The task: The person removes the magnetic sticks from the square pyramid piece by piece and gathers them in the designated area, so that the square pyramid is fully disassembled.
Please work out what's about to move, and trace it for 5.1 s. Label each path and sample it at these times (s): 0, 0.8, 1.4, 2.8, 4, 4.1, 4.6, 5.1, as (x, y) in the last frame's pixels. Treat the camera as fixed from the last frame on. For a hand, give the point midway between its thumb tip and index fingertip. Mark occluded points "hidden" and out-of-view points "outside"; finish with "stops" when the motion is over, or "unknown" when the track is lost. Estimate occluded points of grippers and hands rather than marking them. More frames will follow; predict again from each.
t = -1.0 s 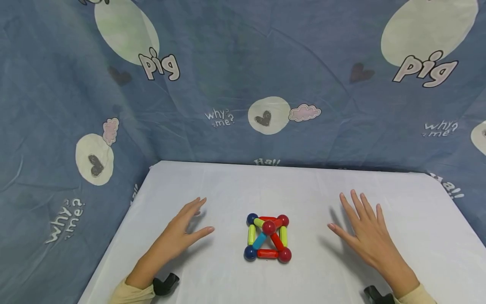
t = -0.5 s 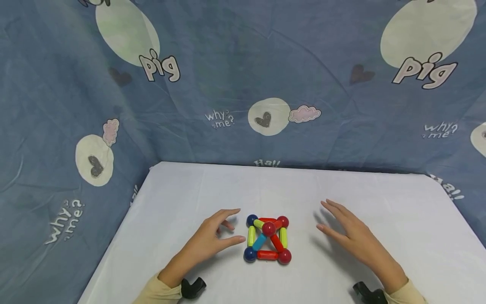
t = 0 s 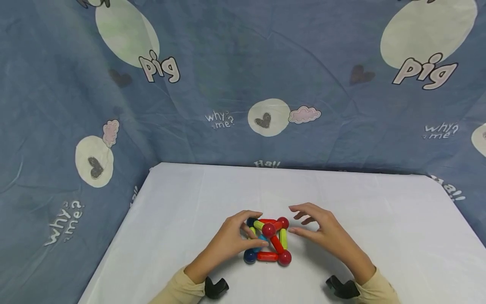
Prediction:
red magnetic ball: (268, 230) (269, 229) (268, 228) (274, 219) (320, 198) stops
left hand: (258, 228) (268, 232) stops
right hand: (281, 219) (257, 230) (257, 231) (265, 217) (311, 195) stops

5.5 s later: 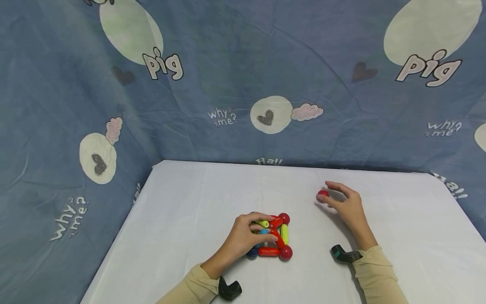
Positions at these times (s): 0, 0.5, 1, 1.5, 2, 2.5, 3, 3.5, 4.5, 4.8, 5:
light blue magnetic stick: (264, 232) (264, 232) (264, 232) (262, 226) (263, 226) (264, 225) (255, 218) (223, 208) (228, 212) stops
yellow-green magnetic stick: (264, 224) (264, 224) (264, 224) (264, 211) stops
red magnetic stick: (278, 238) (278, 238) (278, 238) (278, 227) stops
red magnetic stick: (276, 223) (276, 223) (276, 223) (279, 212) stops
square frame of magnetic sticks and balls: (269, 236) (269, 236) (268, 231) (270, 224) stops
left hand: (269, 227) (269, 227) (268, 222) (254, 222) (256, 228) (256, 227) (246, 217) (214, 207) (218, 210) stops
right hand: (316, 187) (283, 214) (274, 227) (276, 222) (276, 222) unknown

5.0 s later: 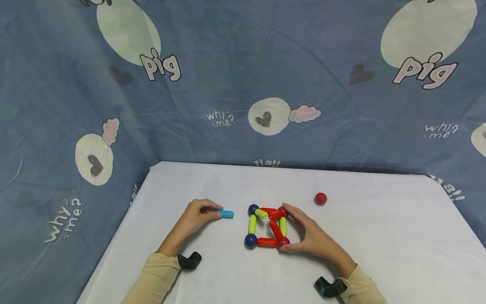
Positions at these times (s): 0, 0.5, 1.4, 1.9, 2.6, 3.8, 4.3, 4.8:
yellow-green magnetic stick: (261, 214) (261, 214) (261, 214) (261, 213) (259, 213) (246, 203) (217, 202) (207, 206)
left hand: (215, 211) (215, 212) (237, 208) (256, 214) (255, 214) (239, 202) (210, 202) (199, 205)

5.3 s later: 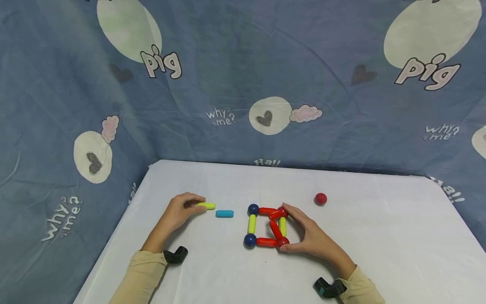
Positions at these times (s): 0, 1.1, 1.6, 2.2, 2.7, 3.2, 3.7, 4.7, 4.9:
left hand: (199, 204) (198, 205) (206, 202) (246, 209) (267, 224) (269, 231) stops

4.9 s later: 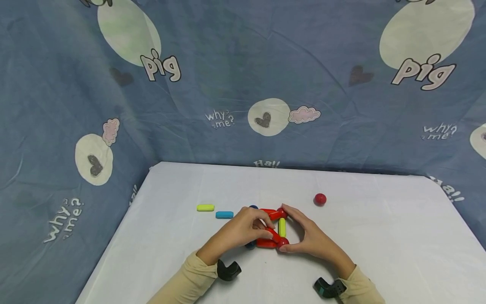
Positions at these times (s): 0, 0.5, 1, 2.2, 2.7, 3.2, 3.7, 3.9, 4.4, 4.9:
red magnetic stick: (273, 234) (275, 229) (271, 219) (191, 199) (189, 204) stops
left hand: (266, 233) (262, 229) (261, 219) (180, 197) (179, 200) (178, 201) (179, 200) (180, 198) (220, 199) (261, 214)

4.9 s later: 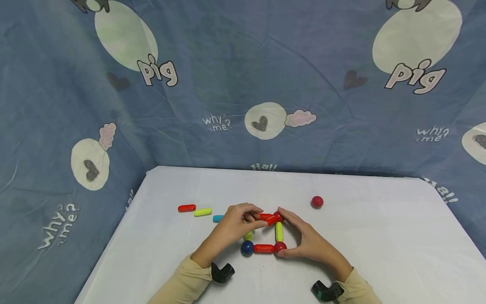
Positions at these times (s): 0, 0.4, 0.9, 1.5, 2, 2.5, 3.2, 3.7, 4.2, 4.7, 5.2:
red magnetic stick: (273, 220) (272, 220) (271, 220) (273, 222) (262, 218) (231, 218) (204, 229) stops
square frame of magnetic sticks and balls: (264, 232) (264, 232) (264, 232) (264, 232) (264, 232) (264, 232) (264, 232) (264, 232) (264, 234) (263, 241) (266, 253)
left hand: (258, 218) (266, 221) (265, 222) (263, 223) (253, 220) (222, 220) (195, 227) (194, 229) (194, 228) (229, 224) (257, 236)

